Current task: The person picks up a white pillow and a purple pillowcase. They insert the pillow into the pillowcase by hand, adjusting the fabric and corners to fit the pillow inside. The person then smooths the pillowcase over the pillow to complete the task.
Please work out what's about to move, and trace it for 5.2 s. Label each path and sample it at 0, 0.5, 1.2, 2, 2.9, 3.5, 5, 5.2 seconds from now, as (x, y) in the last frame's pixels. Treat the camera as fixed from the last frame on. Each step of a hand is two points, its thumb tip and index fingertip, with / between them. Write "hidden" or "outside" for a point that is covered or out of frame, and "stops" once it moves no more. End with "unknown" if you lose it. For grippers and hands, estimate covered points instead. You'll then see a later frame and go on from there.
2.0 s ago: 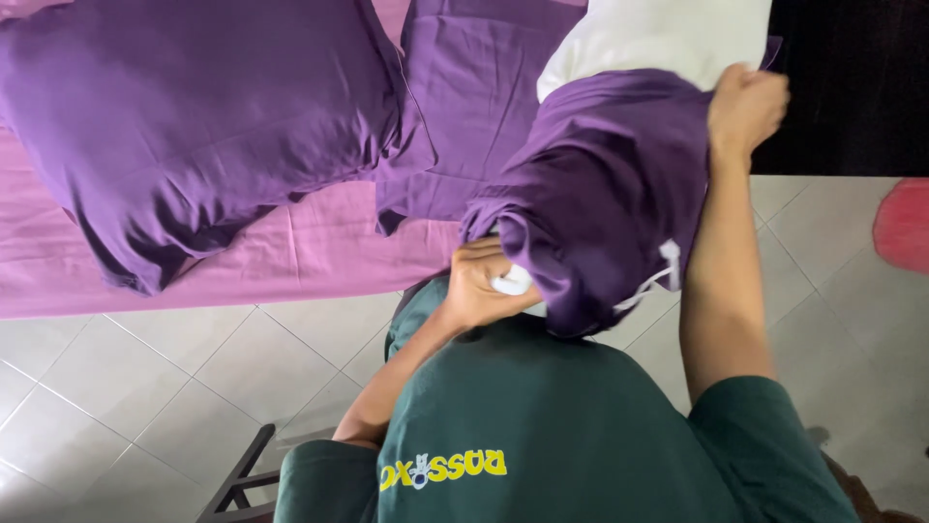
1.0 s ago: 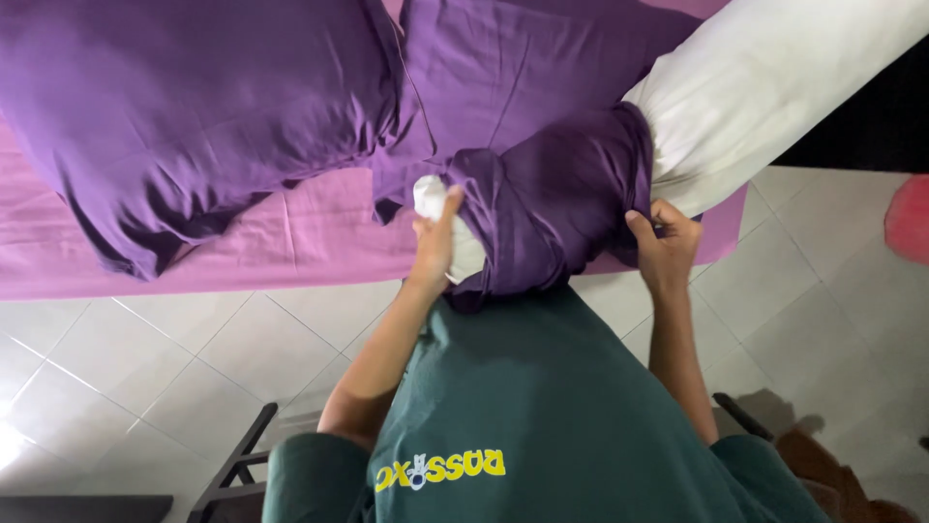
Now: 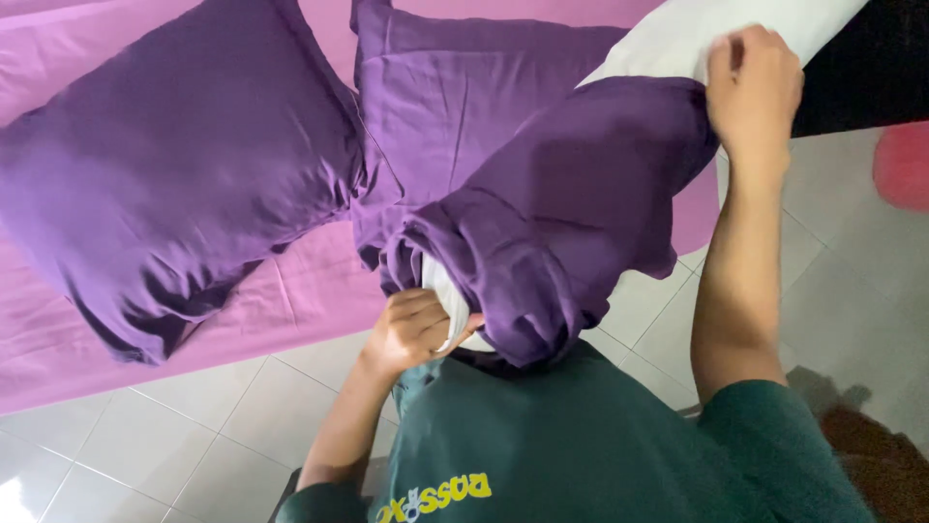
white bolster pillow: (639, 116) (592, 162) (586, 195) (591, 214) (557, 150) (565, 190) (546, 182) (551, 186)
purple bolster pillowcase: (559, 211) (468, 162) (458, 190) (479, 206) (423, 221) (434, 241) (460, 178) (467, 172)
left hand: (476, 308)/(457, 325) (328, 182)/(347, 193) (330, 144)/(369, 160) (413, 148)/(387, 158) (282, 286)/(309, 268) (322, 232)/(338, 238) (378, 160)/(347, 134) (353, 101)/(347, 109)
right hand: (725, 45)/(729, 54) (599, 146)/(586, 180) (538, 136)/(545, 161) (582, 154)/(583, 181) (545, 236)/(549, 251) (503, 180)/(517, 192) (455, 270)/(460, 242) (477, 259)/(475, 230)

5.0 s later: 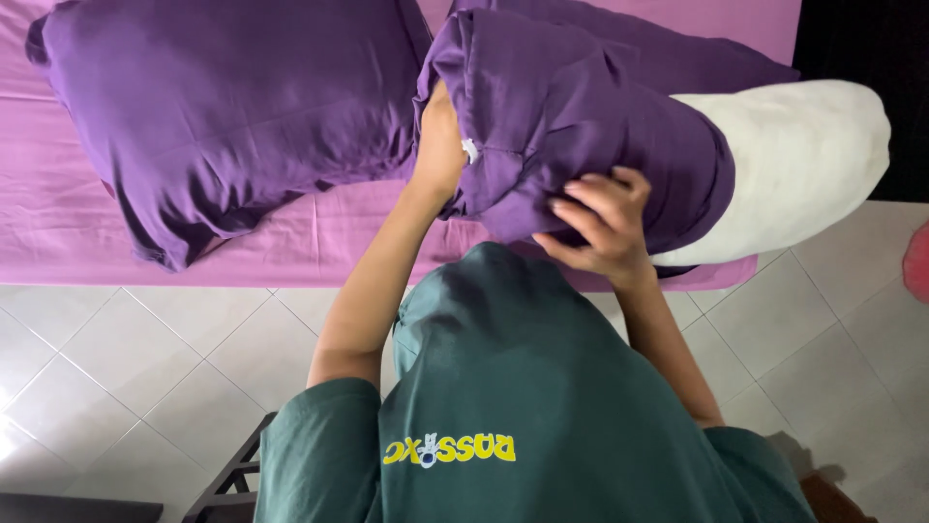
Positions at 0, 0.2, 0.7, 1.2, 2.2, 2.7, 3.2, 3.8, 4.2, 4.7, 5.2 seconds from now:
white bolster pillow: (660, 160) (668, 163) (681, 179) (682, 189) (690, 205) (679, 230) (670, 187) (688, 171) (668, 169) (670, 194) (692, 207)
purple bolster pillowcase: (573, 138) (587, 132) (596, 147) (602, 195) (617, 189) (616, 217) (581, 154) (610, 115) (581, 107) (574, 134) (591, 179)
left hand: (498, 101)/(481, 66) (500, 35)/(488, 43) (522, 43)/(521, 78) (575, 189)/(514, 221) (511, 177)/(488, 149) (530, 193)/(513, 239) (453, 43)/(449, 41) (551, 54)/outside (546, 42)/outside (616, 87)/(581, 88) (640, 172)/(608, 161)
right hand: (534, 231)/(552, 202) (572, 219)/(572, 193) (709, 183)/(669, 171) (663, 86)/(656, 115) (650, 102)/(656, 114) (701, 119)/(691, 133) (612, 263)/(624, 267) (679, 237)/(667, 219) (743, 168)/(724, 190) (663, 204)/(659, 219) (711, 164)/(680, 199)

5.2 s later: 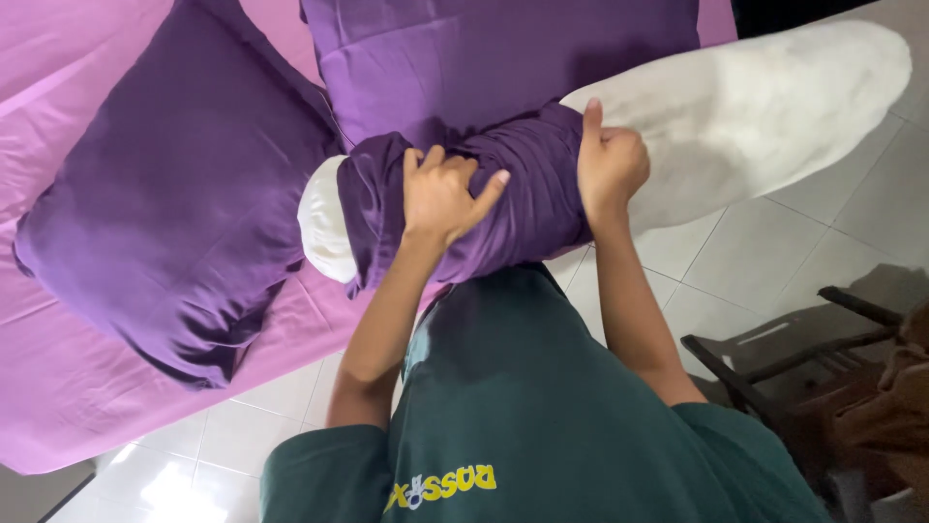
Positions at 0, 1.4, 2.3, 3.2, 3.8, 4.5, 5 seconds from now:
white bolster pillow: (588, 167) (531, 162) (557, 168) (548, 132) (543, 178) (545, 186) (434, 152)
purple bolster pillowcase: (472, 196) (431, 229) (453, 217) (436, 182) (441, 219) (441, 242) (314, 108)
left hand: (501, 178)/(473, 175) (431, 269)/(403, 257) (443, 275)/(405, 202) (389, 236)/(360, 187) (404, 241)/(373, 215) (386, 195)/(389, 232) (265, 78)/(257, 95)
right hand: (589, 106)/(586, 149) (539, 203)/(533, 190) (566, 211)/(583, 198) (633, 161)/(625, 180) (595, 133)/(593, 132) (517, 163)/(516, 171) (750, 176)/(726, 194)

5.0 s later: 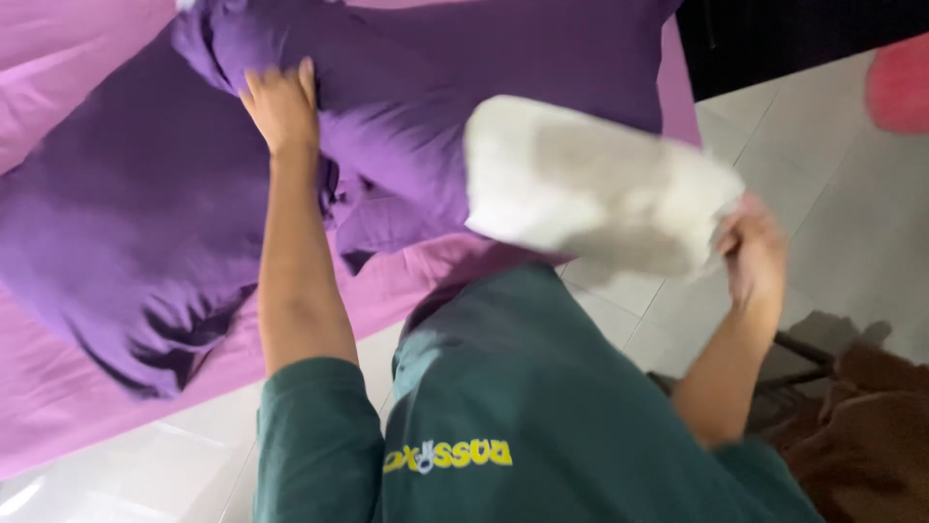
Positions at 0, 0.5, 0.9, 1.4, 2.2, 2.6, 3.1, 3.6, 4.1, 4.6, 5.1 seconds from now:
white bolster pillow: (464, 153) (457, 200) (456, 129) (449, 145) (442, 168) (435, 178) (435, 132) (395, 148) (413, 150) (416, 164) (404, 168)
purple bolster pillowcase: (348, 102) (341, 134) (409, 48) (401, 65) (392, 100) (392, 121) (394, 49) (367, 87) (396, 101) (401, 127) (388, 138)
left hand: (310, 64)/(295, 80) (446, 210)/(374, 203) (425, 102)/(359, 67) (400, 147)/(397, 134) (425, 209)/(418, 197) (383, 240)/(368, 228) (391, 95)/(377, 78) (375, 204)/(356, 183) (418, 205)/(402, 207) (417, 261)/(420, 264) (389, 262)/(380, 255)
right hand: (744, 205)/(724, 219) (581, 226)/(592, 237) (561, 221)/(545, 233) (489, 172)/(490, 184) (475, 212)/(509, 157) (560, 266)/(605, 231) (540, 260)/(559, 269) (421, 183)/(398, 120) (481, 144)/(478, 135) (485, 194)/(484, 203) (471, 225)/(488, 192)

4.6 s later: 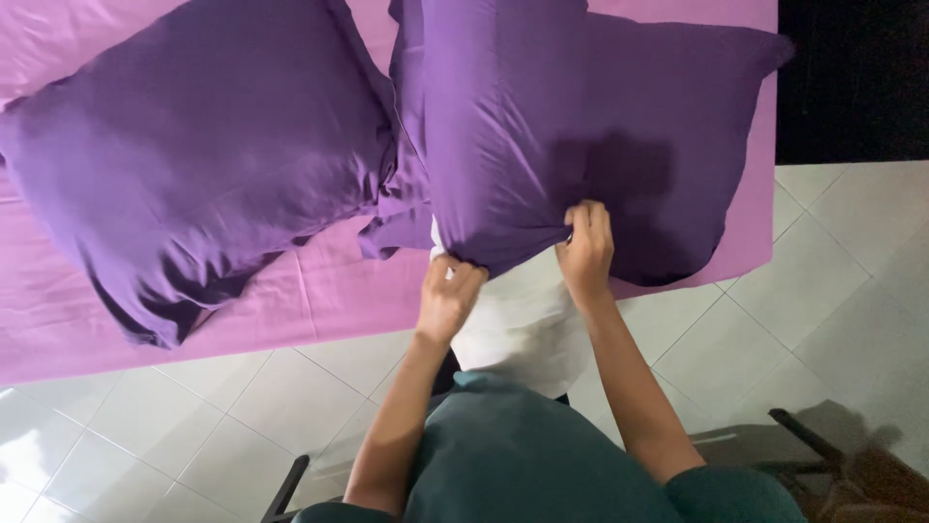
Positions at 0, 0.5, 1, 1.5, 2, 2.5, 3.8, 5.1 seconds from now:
white bolster pillow: (505, 167) (485, 166) (475, 184) (445, 179) (440, 185) (421, 168) (488, 139) (659, 134)
purple bolster pillowcase: (501, 123) (477, 129) (451, 102) (415, 116) (421, 124) (408, 124) (464, 86) (630, 80)
left hand: (481, 271)/(482, 275) (442, 260)/(437, 252) (492, 244)/(425, 194) (480, 245)/(410, 205) (475, 255)/(422, 208) (434, 236)/(431, 236) (515, 225)/(508, 216) (598, 176)/(595, 161)
right hand: (568, 216)/(568, 227) (540, 242)/(568, 212) (516, 314)/(543, 332) (485, 179)/(476, 147) (493, 208)/(510, 214) (495, 206)/(497, 223) (524, 295)/(592, 260) (709, 198)/(741, 177)

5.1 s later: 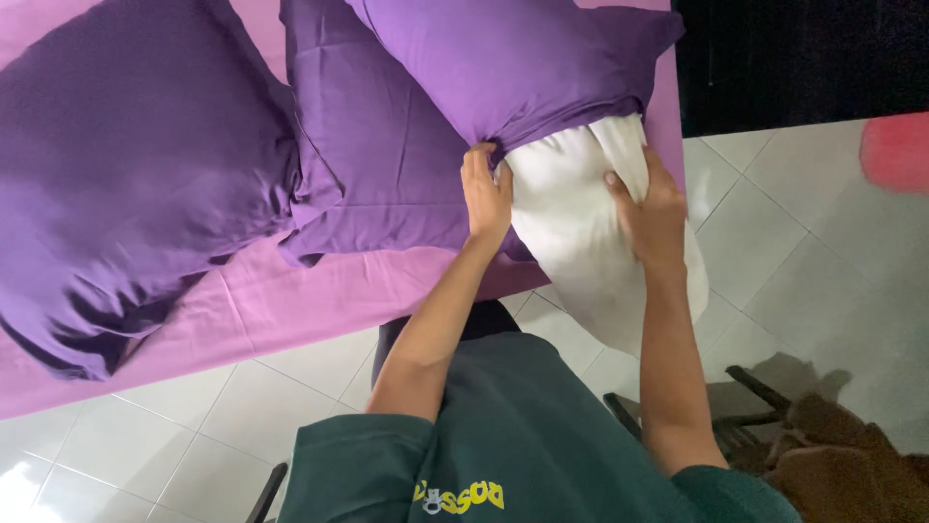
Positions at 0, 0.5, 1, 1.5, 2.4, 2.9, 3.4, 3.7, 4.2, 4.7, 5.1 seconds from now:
white bolster pillow: (552, 116) (534, 139) (524, 162) (525, 164) (434, 220) (436, 213) (440, 210) (451, 213) (451, 189) (476, 193) (558, 183)
purple bolster pillowcase: (515, 65) (504, 88) (506, 119) (508, 140) (391, 174) (411, 173) (413, 173) (421, 174) (428, 156) (456, 162) (549, 146)
left hand: (503, 166)/(497, 152) (510, 221)/(501, 216) (483, 243)/(477, 222) (479, 292)/(481, 277) (417, 288)/(428, 288) (441, 309)/(427, 296) (491, 345)/(489, 344) (483, 272)/(422, 208) (475, 270)/(423, 200) (510, 232)/(462, 160) (502, 252)/(504, 209)
right hand: (604, 177)/(637, 151) (597, 210)/(618, 190) (527, 250)/(530, 248) (599, 288)/(612, 271) (464, 296)/(443, 249) (489, 322)/(482, 311) (514, 273)/(508, 305) (524, 235)/(523, 238) (538, 197)/(539, 203) (503, 330)/(556, 285) (598, 246)/(618, 240)

